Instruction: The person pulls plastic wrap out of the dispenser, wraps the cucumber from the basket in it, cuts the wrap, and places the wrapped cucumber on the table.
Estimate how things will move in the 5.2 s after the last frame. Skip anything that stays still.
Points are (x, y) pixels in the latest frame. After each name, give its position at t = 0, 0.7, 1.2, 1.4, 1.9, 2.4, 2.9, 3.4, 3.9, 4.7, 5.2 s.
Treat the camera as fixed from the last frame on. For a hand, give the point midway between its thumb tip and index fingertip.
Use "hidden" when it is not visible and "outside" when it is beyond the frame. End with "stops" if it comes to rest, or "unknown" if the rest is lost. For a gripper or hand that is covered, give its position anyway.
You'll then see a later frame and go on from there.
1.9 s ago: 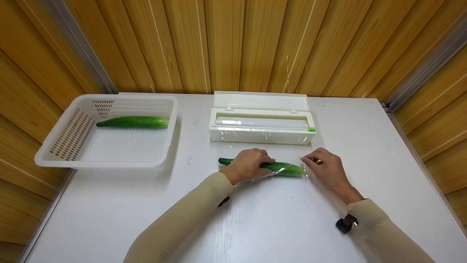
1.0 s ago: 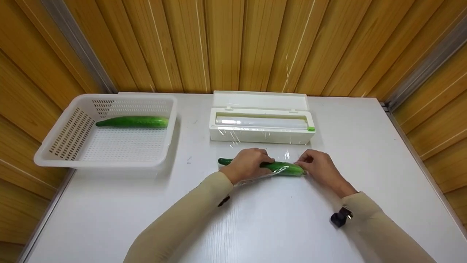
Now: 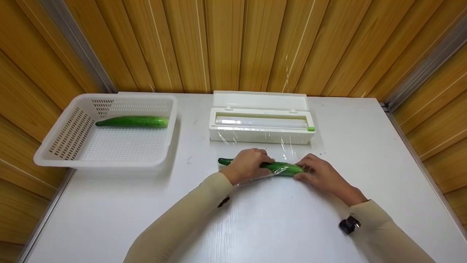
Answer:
left hand: (277, 170) (272, 169) (260, 166) (254, 162) (241, 179) (231, 190) (228, 191) (223, 175) (225, 158) stops

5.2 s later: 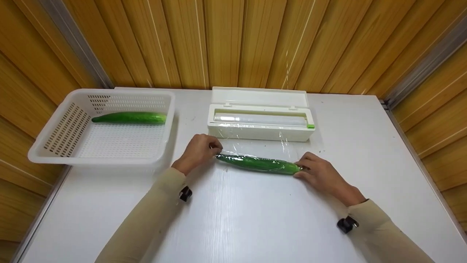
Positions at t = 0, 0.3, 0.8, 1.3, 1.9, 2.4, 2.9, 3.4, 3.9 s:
left hand: (225, 152) (224, 155) (222, 160) (225, 165) (224, 166) (223, 164) (223, 165) (223, 163) (230, 156)

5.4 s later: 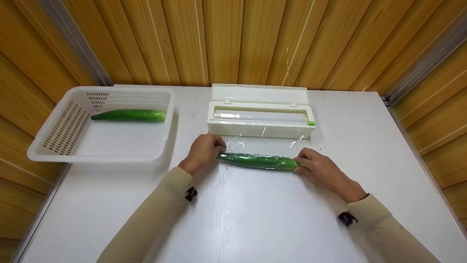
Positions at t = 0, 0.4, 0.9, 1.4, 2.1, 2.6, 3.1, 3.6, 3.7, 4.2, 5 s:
green cucumber: (259, 161) (259, 162) (259, 162) (258, 162) (259, 161) (259, 159) (259, 157) (260, 155) (260, 154) (259, 151) (258, 149)
left hand: (228, 152) (228, 154) (230, 157) (228, 164) (228, 163) (229, 159) (228, 156) (228, 156) (228, 157) (227, 152) (225, 148)
right hand: (298, 170) (298, 168) (298, 168) (299, 167) (299, 166) (297, 166) (298, 164) (297, 156) (297, 154) stops

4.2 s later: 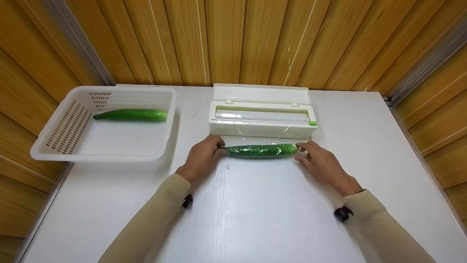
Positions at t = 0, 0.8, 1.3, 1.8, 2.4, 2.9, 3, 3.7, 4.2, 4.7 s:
clear plastic wrap sheet: (260, 143) (261, 142) (261, 143) (261, 143) (261, 143) (263, 144) (263, 145) (266, 145) (267, 144) (280, 142)
left hand: (229, 152) (226, 148) (226, 148) (227, 148) (226, 148) (237, 145) (240, 145) (251, 144) (253, 143) (257, 140)
right hand: (300, 154) (301, 152) (301, 150) (302, 152) (301, 152) (304, 149) (305, 149) (319, 131) (315, 125) (315, 126)

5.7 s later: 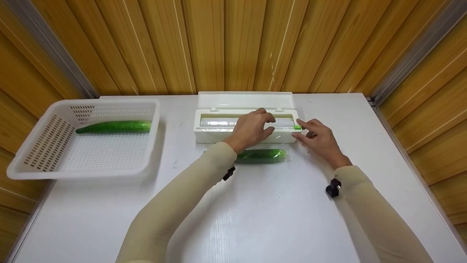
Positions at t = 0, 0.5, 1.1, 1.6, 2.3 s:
left hand: (278, 127) (289, 125) (298, 128) stops

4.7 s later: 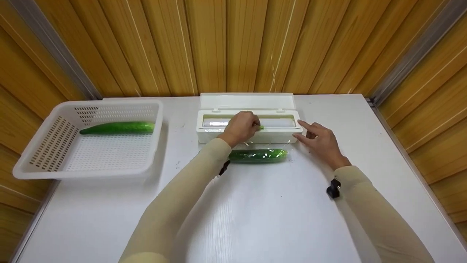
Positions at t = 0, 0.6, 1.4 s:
small green slide cutter: (261, 127) (252, 127) (250, 127)
left hand: (264, 130) (254, 130) (252, 130)

